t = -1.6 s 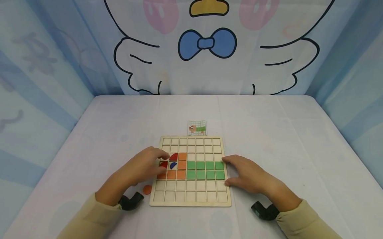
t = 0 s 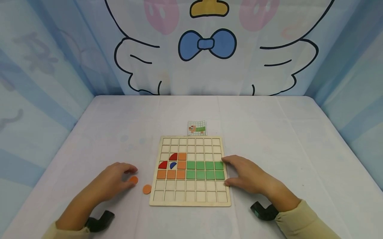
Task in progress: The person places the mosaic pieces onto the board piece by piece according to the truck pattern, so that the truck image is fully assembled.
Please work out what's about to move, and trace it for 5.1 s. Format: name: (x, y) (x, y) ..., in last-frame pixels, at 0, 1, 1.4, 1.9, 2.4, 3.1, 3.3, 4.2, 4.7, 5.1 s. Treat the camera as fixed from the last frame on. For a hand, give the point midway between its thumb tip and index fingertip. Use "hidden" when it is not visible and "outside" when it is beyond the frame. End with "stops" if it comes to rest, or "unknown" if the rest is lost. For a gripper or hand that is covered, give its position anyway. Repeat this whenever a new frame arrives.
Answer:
orange round mosaic piece: (133, 180) (139, 177) (154, 181) (163, 184) (168, 186) stops
left hand: (139, 178) (144, 177) (158, 180) (167, 184) (172, 185) (172, 183) (173, 183) (172, 182) (167, 180) (160, 179)

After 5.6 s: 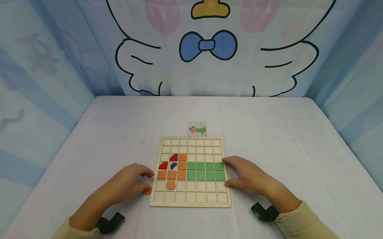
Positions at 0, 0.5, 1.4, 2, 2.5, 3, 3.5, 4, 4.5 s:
orange round mosaic piece: (147, 191) (147, 191) (148, 188) (148, 186) (154, 181) (169, 178) (186, 178) (199, 182) (207, 185)
left hand: (155, 182) (154, 185) (152, 188) (152, 186) (157, 181) (172, 178) (190, 178) (202, 181) (211, 184)

